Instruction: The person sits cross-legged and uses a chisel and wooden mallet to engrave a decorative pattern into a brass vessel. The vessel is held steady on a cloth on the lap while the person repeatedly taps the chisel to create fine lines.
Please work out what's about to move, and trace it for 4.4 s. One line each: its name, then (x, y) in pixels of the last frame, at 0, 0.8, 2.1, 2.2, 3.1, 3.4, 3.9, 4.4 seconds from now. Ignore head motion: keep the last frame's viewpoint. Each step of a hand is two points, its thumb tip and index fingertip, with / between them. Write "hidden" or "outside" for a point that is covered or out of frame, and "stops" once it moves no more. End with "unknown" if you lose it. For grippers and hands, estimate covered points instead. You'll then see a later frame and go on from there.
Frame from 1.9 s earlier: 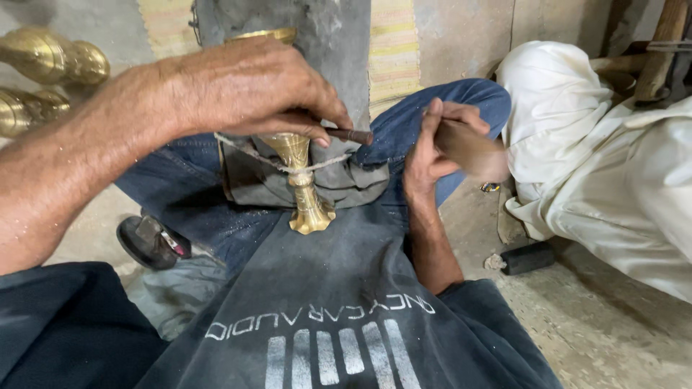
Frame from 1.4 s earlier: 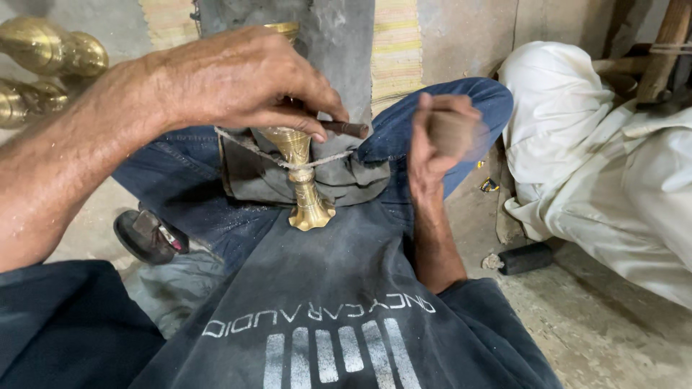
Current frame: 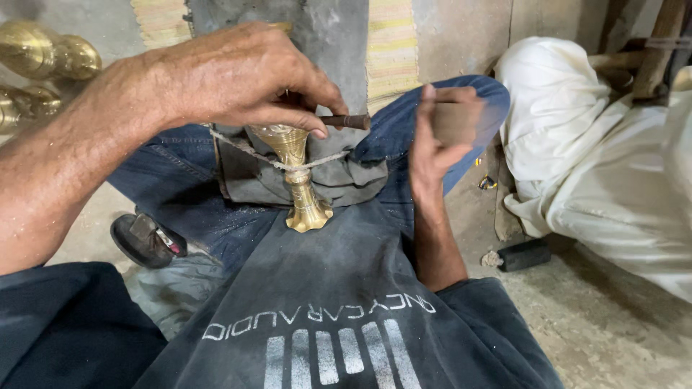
metal chisel: (334, 121) (342, 111) (333, 118) (332, 119) (328, 125) (327, 126) (321, 127) (320, 125)
wooden mallet stick: (456, 123) (471, 111) (446, 103) (403, 113) (410, 126) (475, 121) (488, 107) (460, 113)
left hand: (314, 136)/(335, 111) (321, 128)/(338, 101) (317, 137)/(339, 105) (314, 138)/(331, 109) (308, 143)/(329, 116) (311, 144)/(333, 111) (304, 146)/(326, 110) (300, 146)/(322, 115)
right hand: (414, 98)/(428, 99) (435, 82)/(445, 94) (430, 87)/(440, 96) (413, 97)/(429, 98) (411, 100)/(427, 99) (429, 98)/(450, 96) (428, 108)/(441, 97) (423, 95)/(440, 103)

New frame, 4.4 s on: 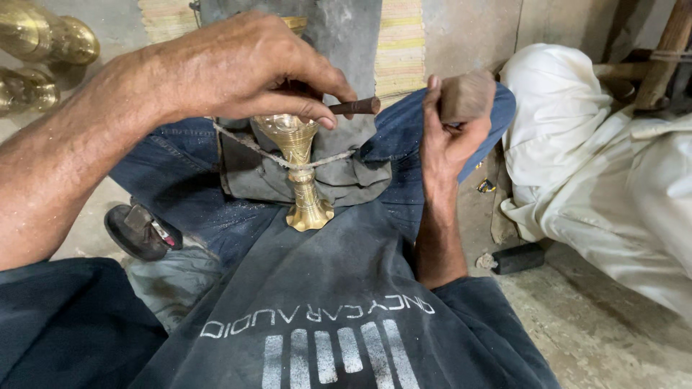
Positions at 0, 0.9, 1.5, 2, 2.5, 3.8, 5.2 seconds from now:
metal chisel: (341, 108) (335, 111) (335, 111) (335, 112) (333, 114) (332, 111) (291, 39)
wooden mallet stick: (465, 98) (423, 106) (485, 96) (410, 104) (406, 103) (435, 101) (355, 59)
left hand: (323, 127)/(342, 99) (320, 133)/(340, 99) (321, 131)/(339, 98) (319, 132)/(337, 98) (313, 136)/(329, 103) (314, 133)/(329, 96) (304, 72)/(300, 50)
right hand: (432, 81)/(447, 89) (427, 95)/(439, 95) (442, 83)/(453, 92) (429, 89)/(441, 90) (420, 95)/(438, 88) (432, 101)/(448, 95) (336, 117)/(371, 54)

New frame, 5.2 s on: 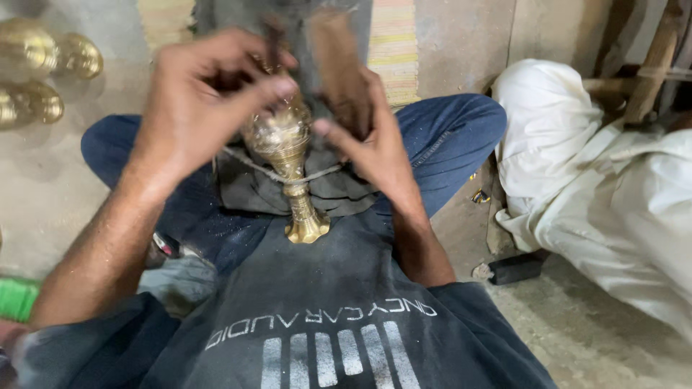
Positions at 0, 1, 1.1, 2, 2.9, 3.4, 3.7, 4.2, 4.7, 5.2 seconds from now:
metal chisel: (272, 52) (331, 106) (333, 103) (213, 45) (338, 119) (340, 117) (339, 113) (332, 120) (325, 125) (328, 128)
wooden mallet stick: (341, 70) (383, 89) (387, 89) (299, 153) (390, 95) (424, 85) (401, 104) (444, 93) (385, 118) (395, 123)
engraved brass vase: (280, 132) (276, 165) (276, 165) (275, 163) (290, 171) stops
left hand: (286, 84)/(283, 62) (322, 134)/(324, 96) (330, 134)/(331, 95) (237, 61)/(227, 30) (326, 147)/(332, 112) (331, 147)/(336, 108) (327, 144)/(333, 109) (318, 151)/(324, 113) (312, 155)/(315, 118) (312, 161)/(320, 125)
right hand: (321, 127)/(357, 65) (377, 121)/(395, 93) (372, 120)/(396, 103) (286, 179)/(322, 151) (385, 140)/(403, 97) (401, 109)/(426, 90) (404, 118)/(424, 98) (409, 115)/(432, 107) (400, 129)/(418, 116) (408, 137)/(426, 123)

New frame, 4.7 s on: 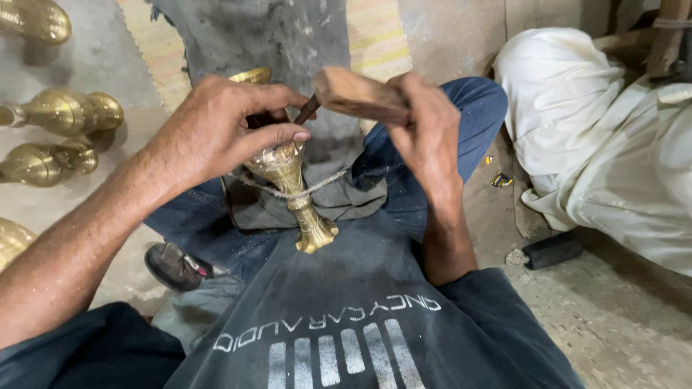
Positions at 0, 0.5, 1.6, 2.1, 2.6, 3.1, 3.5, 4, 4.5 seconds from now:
metal chisel: (306, 111) (308, 113) (312, 118) (312, 114) (316, 113) (316, 117) (318, 110) (319, 113) (321, 107)
wooden mallet stick: (364, 97) (372, 99) (387, 90) (417, 72) (435, 63) (371, 98) (385, 91) (417, 66) (427, 57)
left hand: (298, 139)/(298, 107) (298, 145)/(302, 112) (303, 145)/(307, 113) (305, 141)/(308, 111) (308, 140)/(310, 108) (308, 144)/(310, 115) (310, 137)/(313, 108) (310, 139)/(311, 110) (311, 134)/(315, 102)
right hand: (381, 105)/(394, 89) (388, 110)/(401, 94) (400, 117)/(407, 91) (388, 100)/(406, 83) (394, 101)/(406, 100) (389, 123)/(401, 102) (399, 110)/(408, 86) (392, 101)/(410, 79) (393, 93)/(408, 82)

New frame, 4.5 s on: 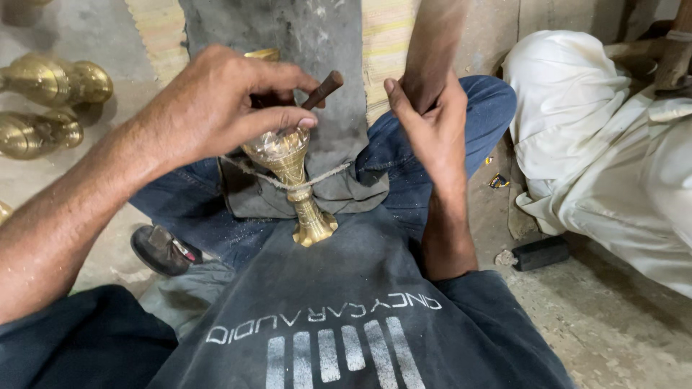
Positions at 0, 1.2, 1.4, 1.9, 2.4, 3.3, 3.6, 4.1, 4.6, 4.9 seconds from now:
metal chisel: (317, 96) (316, 94) (316, 96) (318, 88) (316, 92) (314, 90) (316, 85) (315, 89) (315, 82) (315, 82)
wooden mallet stick: (435, 52) (429, 54) (438, 52) (436, 47) (406, 68) (393, 57) (433, 51) (370, 72) (369, 66) (385, 62)
left hand: (304, 125)/(310, 90) (305, 124)/(310, 91) (305, 124)/(309, 92) (308, 120)/(312, 85) (306, 124)/(309, 92) (305, 121)/(307, 87) (306, 117)/(311, 83) (306, 120)/(309, 86) (307, 114)/(310, 76) (305, 114)/(309, 79)
right hand: (394, 88)/(412, 77) (392, 93)/(409, 78) (399, 93)/(417, 86) (397, 82)/(414, 64) (398, 102)/(411, 78) (400, 96)/(414, 70) (392, 80)/(411, 76) (389, 103)/(400, 81) (390, 94)/(399, 75) (402, 94)/(409, 65)

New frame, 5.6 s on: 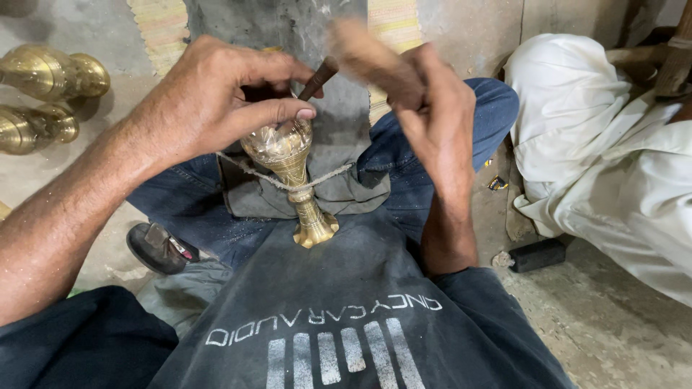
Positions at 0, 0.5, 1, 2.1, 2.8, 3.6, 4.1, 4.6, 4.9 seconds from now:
metal chisel: (315, 82) (313, 79) (313, 81) (312, 81) (313, 78) (140, 121) (250, 62) (293, 52) (313, 53)
wooden mallet stick: (378, 64) (418, 55) (436, 51) (433, 51) (436, 44) (302, 63) (362, 16) (378, 1) (391, 35)
left hand: (305, 116)/(309, 83) (304, 113)/(308, 74) (304, 115)/(307, 80) (302, 115)/(305, 79) (303, 113)/(305, 76) (150, 108)/(144, 101) (270, 73)/(248, 58) (302, 82)/(288, 52) (305, 89)/(294, 63)
right hand: (394, 84)/(411, 69) (387, 86)/(409, 65) (398, 78)/(420, 59) (391, 78)/(410, 67) (396, 72)/(415, 62) (295, 130)/(318, 78) (334, 37)/outside (355, 6)/outside (368, 44)/(387, 13)

